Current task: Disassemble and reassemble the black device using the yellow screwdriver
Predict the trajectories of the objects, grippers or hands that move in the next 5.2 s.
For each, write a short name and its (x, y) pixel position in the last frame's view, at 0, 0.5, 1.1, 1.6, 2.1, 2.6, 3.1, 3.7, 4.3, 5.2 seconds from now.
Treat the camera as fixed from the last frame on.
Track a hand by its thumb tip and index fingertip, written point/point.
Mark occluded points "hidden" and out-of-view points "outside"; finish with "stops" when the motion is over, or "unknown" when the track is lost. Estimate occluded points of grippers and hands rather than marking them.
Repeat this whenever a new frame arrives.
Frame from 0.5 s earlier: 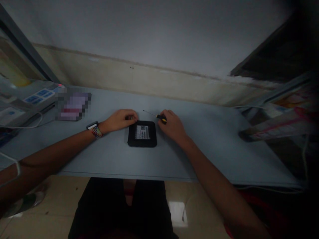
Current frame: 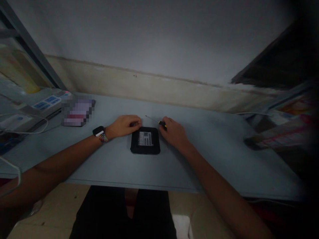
yellow and black screwdriver: (160, 123) (161, 120) (161, 120) (161, 121) (160, 122) (160, 122) (166, 117) (161, 130) (143, 125) (143, 128)
black square device with label: (146, 140) (146, 140) (146, 140) (146, 140) (146, 140) (145, 141) (145, 151) stops
left hand: (140, 126)/(138, 127) (129, 119)/(123, 125) (126, 120)/(122, 124) (126, 122)/(122, 125) (135, 122)/(132, 122) (139, 134)/(139, 130) (139, 143)/(139, 138) (139, 140)/(140, 137) stops
right hand: (161, 124)/(161, 124) (160, 121)/(163, 121) (160, 121)/(162, 122) (159, 122)/(162, 122) (158, 123)/(162, 123) (161, 124)/(164, 121) (171, 110)/(172, 115) (161, 121)/(165, 126) (140, 124)/(144, 114) (142, 124)/(147, 120)

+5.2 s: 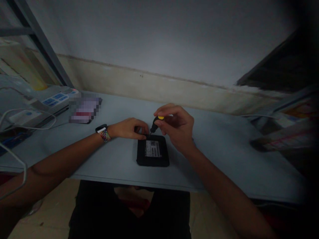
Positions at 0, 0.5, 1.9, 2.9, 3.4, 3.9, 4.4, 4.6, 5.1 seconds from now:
right hand: (154, 121)/(159, 117) (156, 121)/(159, 120) (158, 116)/(162, 117) (154, 117)/(158, 116) (162, 113)/(152, 118) (155, 118)/(155, 115) (150, 119)/(162, 113) (154, 118)/(155, 113) (149, 122)/(162, 113)

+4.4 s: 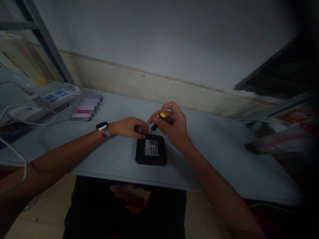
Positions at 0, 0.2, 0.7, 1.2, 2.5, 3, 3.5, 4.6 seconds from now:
yellow and black screwdriver: (156, 124) (154, 123) (156, 124) (155, 122) (155, 122) (153, 122) (154, 122) (163, 117)
right hand: (151, 119)/(163, 113) (154, 118)/(156, 113) (149, 122)/(162, 113) (159, 116)/(151, 109) (158, 116)/(152, 111) (154, 119)/(151, 111) (151, 120)/(154, 113) (168, 111)/(164, 103)

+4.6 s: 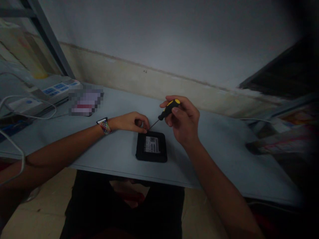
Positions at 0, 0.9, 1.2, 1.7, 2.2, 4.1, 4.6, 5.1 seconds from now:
yellow and black screwdriver: (165, 114) (165, 114) (165, 114) (157, 128) (152, 138) (153, 136) (151, 141) (152, 140)
left hand: (147, 133)/(147, 131) (123, 113)/(123, 114) (122, 113)/(122, 114) (147, 124)/(150, 124) (152, 140)/(152, 138) (152, 141)/(153, 136) unknown
right hand: (171, 107)/(167, 99) (169, 107)/(167, 99) (170, 107)/(167, 100) (159, 126)/(153, 117) (153, 140)/(151, 129) (151, 140)/(153, 129) (157, 138)/(146, 142) (151, 142)/(150, 135)

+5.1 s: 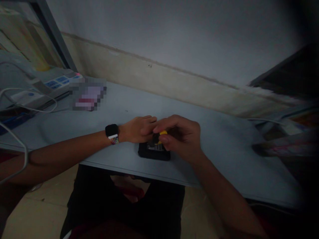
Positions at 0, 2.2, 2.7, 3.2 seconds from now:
right hand: (156, 140)/(155, 133) (159, 142)/(148, 128) (154, 151)/(156, 131) (150, 150)/(155, 126)

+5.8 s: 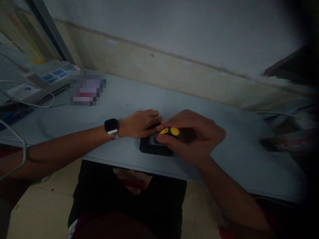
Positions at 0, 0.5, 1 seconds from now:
right hand: (149, 142)/(160, 128) (157, 142)/(147, 134) (158, 133)/(160, 121)

